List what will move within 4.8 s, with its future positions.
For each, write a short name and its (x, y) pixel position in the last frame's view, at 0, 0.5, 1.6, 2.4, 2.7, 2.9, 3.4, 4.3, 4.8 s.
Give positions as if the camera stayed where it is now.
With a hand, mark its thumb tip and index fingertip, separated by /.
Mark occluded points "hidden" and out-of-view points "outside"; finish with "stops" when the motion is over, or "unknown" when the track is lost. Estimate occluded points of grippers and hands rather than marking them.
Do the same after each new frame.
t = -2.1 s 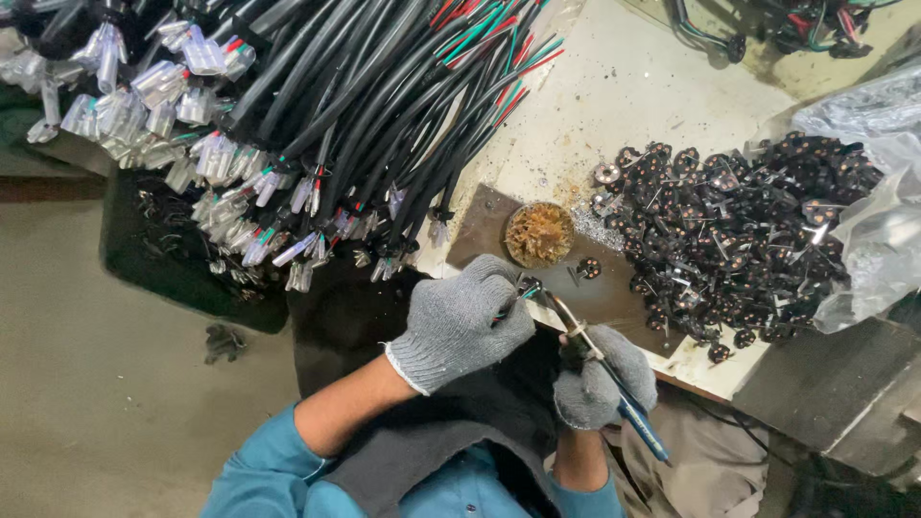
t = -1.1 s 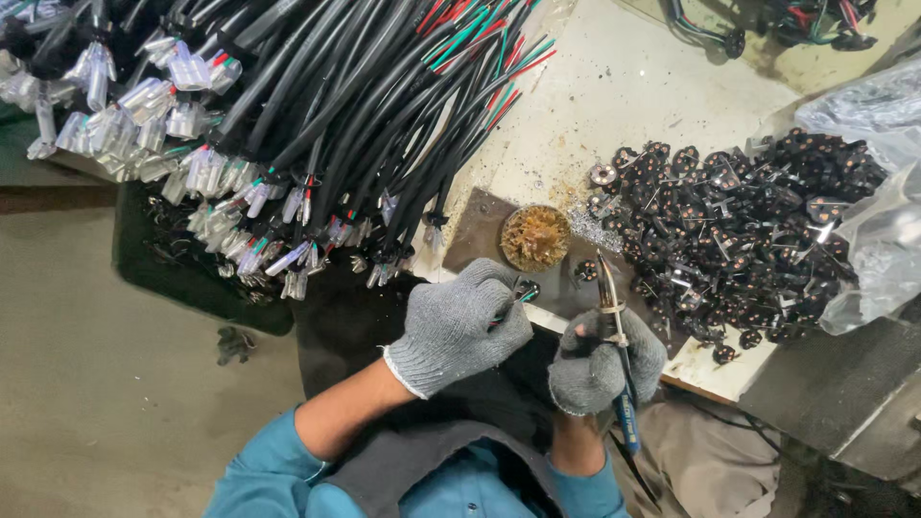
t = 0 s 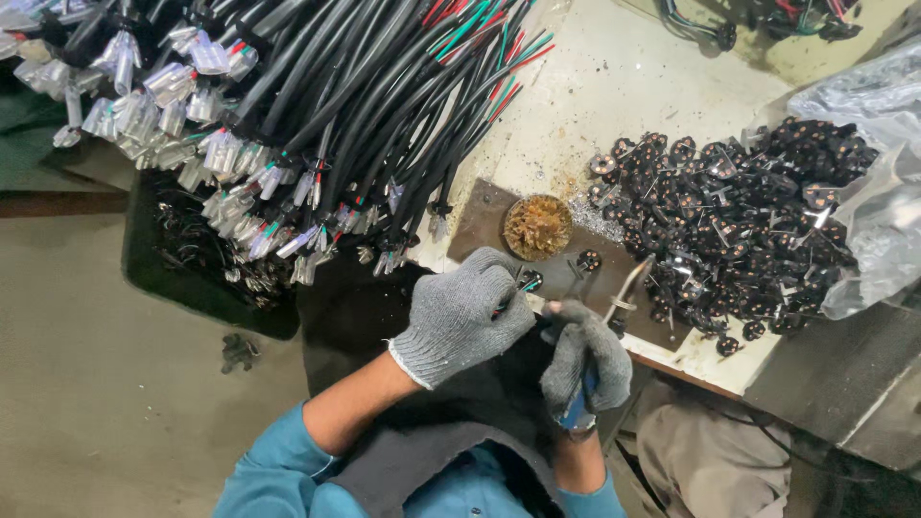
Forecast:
blue-handled soldering iron: (602, 338) (576, 332) (632, 336) (629, 332) (618, 326) (607, 339) (551, 329) (594, 379) (586, 380)
black cable with red and green wires: (504, 305) (506, 303) (517, 316) (520, 305) (487, 274) (490, 286) (508, 293) (511, 299) (508, 305)
small round black contact disc: (531, 279) (527, 281) (530, 296) (531, 301) (520, 282) (514, 287) stops
left hand: (535, 308)/(507, 295) (527, 306)/(509, 293) (516, 340)/(513, 321) (517, 324)/(508, 307) (498, 279)/(482, 275) (502, 299)/(487, 291) (505, 298)/(513, 300) (520, 317)/(501, 300) (521, 320)/(501, 309)
right hand: (582, 322)/(579, 315) (568, 308)/(559, 292) (558, 341)/(621, 319) (584, 312)/(639, 307) (574, 307)/(609, 303) (562, 319)/(577, 312) (511, 317)/(535, 304) (572, 352)/(561, 341) (570, 351)/(569, 337)

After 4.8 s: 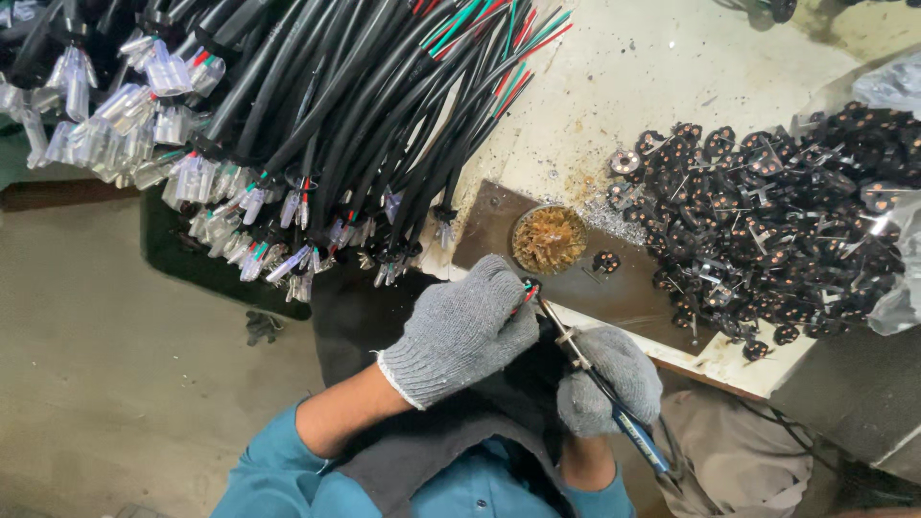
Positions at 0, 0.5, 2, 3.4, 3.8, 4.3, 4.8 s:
blue-handled soldering iron: (602, 383) (607, 375) (604, 371) (656, 306) (674, 293) (646, 296) (620, 292)
black cable with red and green wires: (520, 304) (519, 302) (522, 303) (525, 300) (496, 288) (500, 286) (503, 282)
small round black contact disc: (530, 288) (532, 285) (532, 283) (537, 281) (510, 268) (516, 264) (517, 262)
left hand: (534, 319)/(512, 308) (536, 314)/(516, 304) (543, 316)/(518, 299) (543, 305)/(520, 295) (517, 293)/(490, 287) (522, 288)/(497, 283) (523, 286)/(496, 279)
right hand: (585, 354)/(584, 336) (591, 355)/(590, 331) (590, 348)/(587, 331) (614, 295)/(619, 280) (644, 271)/(667, 252) (617, 278)/(634, 272) (602, 277)/(606, 264)

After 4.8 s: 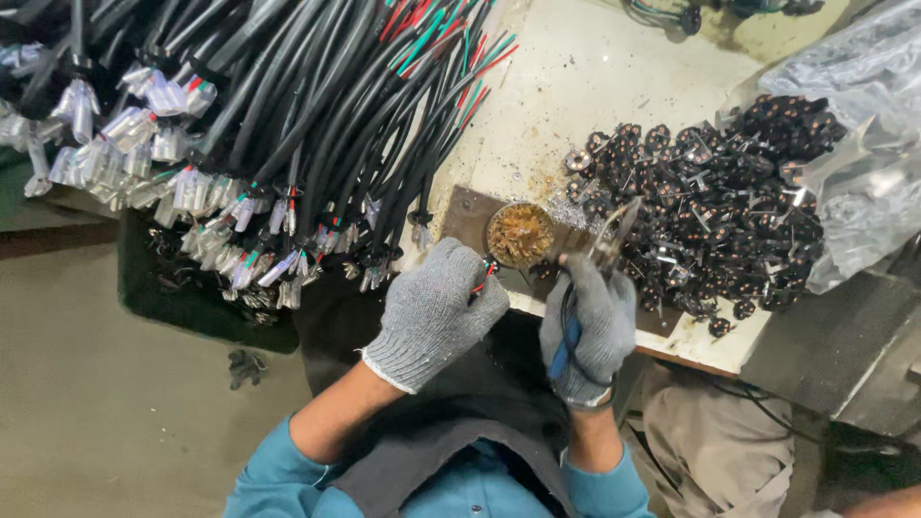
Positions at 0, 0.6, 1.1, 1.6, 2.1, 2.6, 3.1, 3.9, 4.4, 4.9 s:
blue-handled soldering iron: (587, 283) (592, 287) (570, 315) (595, 275) (606, 288) (628, 343) (578, 357) (577, 325) (582, 318) (592, 330)
black cable with red and green wires: (479, 285) (470, 293) (442, 300) hidden hidden hidden hidden hidden hidden hidden
black cable with red and green wires: hidden hidden hidden hidden hidden outside (530, 351) (510, 319) stops
small round black contact disc: (491, 265) (481, 273) (474, 276) hidden hidden hidden hidden hidden hidden hidden
small round black contact disc: (573, 264) (572, 264) (563, 280) (585, 247) (579, 267) stops
left hand: (499, 287)/(473, 282) (486, 294)/(464, 288) (447, 315)/(439, 293) outside (369, 130)/(330, 120) (277, 106)/(278, 73) (521, 352)/(532, 334) (501, 323)/(498, 329) (511, 325)/(508, 333) (511, 330)/(513, 320)
right hand: (570, 272)/(571, 258) (568, 278)/(583, 261) (565, 291)/(570, 279) (564, 270)/(583, 249) (593, 266)/(611, 257) (603, 303)/(590, 296) (547, 331)/(583, 316) (533, 315)/(577, 282) (539, 325)/(587, 280) (536, 327)/(593, 297)

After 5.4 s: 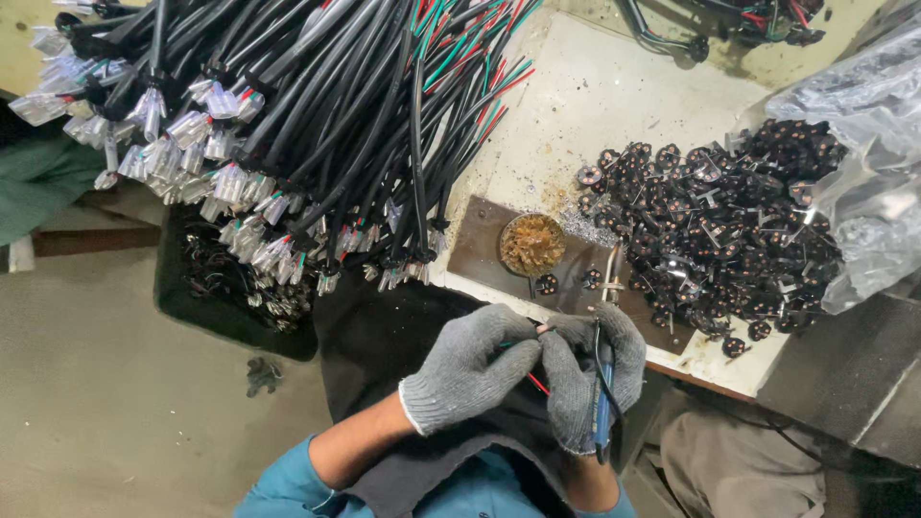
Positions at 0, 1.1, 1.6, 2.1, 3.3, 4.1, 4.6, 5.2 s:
blue-handled soldering iron: (603, 345) (558, 320) (607, 358) (606, 356) (592, 349) (598, 323) (598, 329) (613, 338)
black cable with red and green wires: (521, 350) (506, 293) (494, 315) (472, 315) (514, 333) (504, 335) (532, 342) (522, 354)
left hand: (532, 351)/(526, 336) (504, 284)/(499, 279) (489, 303)/(489, 307) (478, 294)/(479, 325) (507, 325)/(512, 315) (495, 327)/(510, 332) (530, 356)/(534, 355) (531, 352)/(527, 345)
right hand: (551, 337)/(601, 310) (523, 312)/(541, 296) (594, 352)/(600, 318) (593, 351)/(606, 317) (537, 341)/(602, 330) (543, 332)/(538, 319) (543, 344)/(589, 293) (560, 342)/(585, 323)

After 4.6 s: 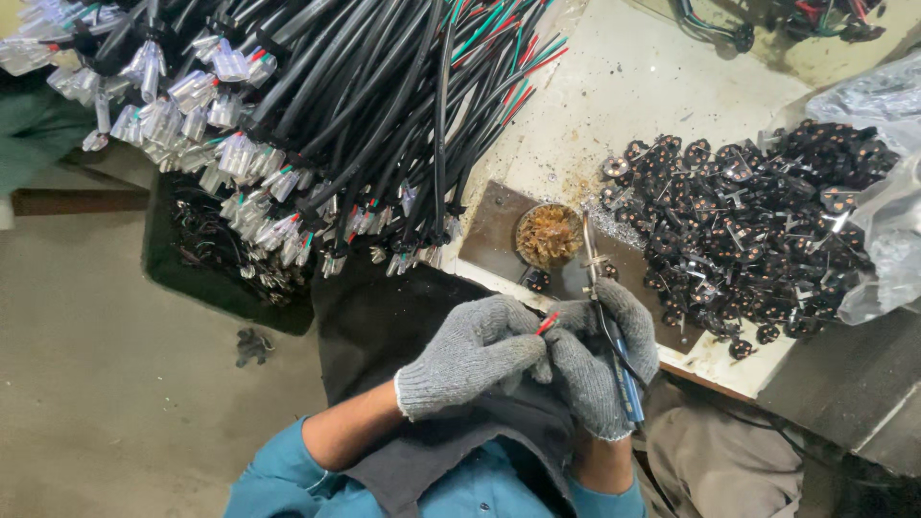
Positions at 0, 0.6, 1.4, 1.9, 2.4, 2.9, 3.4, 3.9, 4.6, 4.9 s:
blue-handled soldering iron: (606, 324) (619, 333) (649, 346) (607, 383) (594, 388) (592, 386) (598, 379) (615, 378) (593, 382) (594, 378)
black cable with red and green wires: (538, 334) (527, 345) (496, 279) (506, 316) stops
left hand: (536, 348)/(540, 347) (539, 345)/(535, 337) (527, 268)/(517, 267) (529, 315)/(520, 305) (536, 321)/(526, 307) (534, 322)/(522, 310) (537, 326)/(520, 312) (539, 324)/(522, 311) stops
right hand: (548, 336)/(600, 287) (564, 334)/(590, 316) (695, 346)/(638, 307) (585, 373)/(595, 349) (585, 378)/(590, 358) (582, 357)/(582, 354) (589, 364)/(588, 344) (582, 341)/(599, 346) (581, 371)/(585, 348) (573, 360)/(583, 337)

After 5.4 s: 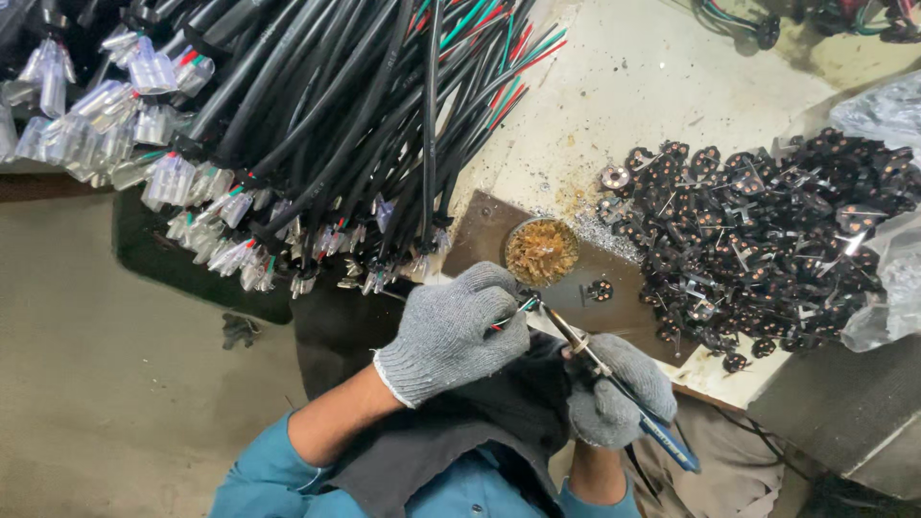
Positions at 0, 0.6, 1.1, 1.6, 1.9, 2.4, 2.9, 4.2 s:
blue-handled soldering iron: (614, 381) (610, 377) (629, 365) (709, 437) (667, 365) (615, 312) (647, 377) (606, 385)
black cable with red and green wires: (497, 325) (499, 320) (499, 317) (502, 317) (501, 317) (480, 302) (490, 312) (502, 333)
small round black contact disc: (528, 299) (529, 298) (530, 298) (531, 299) (529, 300) (506, 282) (520, 292) (528, 300)
left hand: (526, 326)/(510, 316) (526, 322)/(507, 313) (528, 322)/(507, 314) (529, 314)/(510, 309) (527, 320)/(505, 315) (508, 298)/(489, 293) (521, 314)/(500, 306) (527, 334)/(503, 330)
right hand: (599, 377)/(588, 346) (600, 371)/(599, 340) (624, 353)/(622, 324) (652, 360)/(650, 330) (651, 321)/(676, 321) (576, 289)/(610, 280) (606, 337)/(619, 337) (595, 375)/(594, 349)

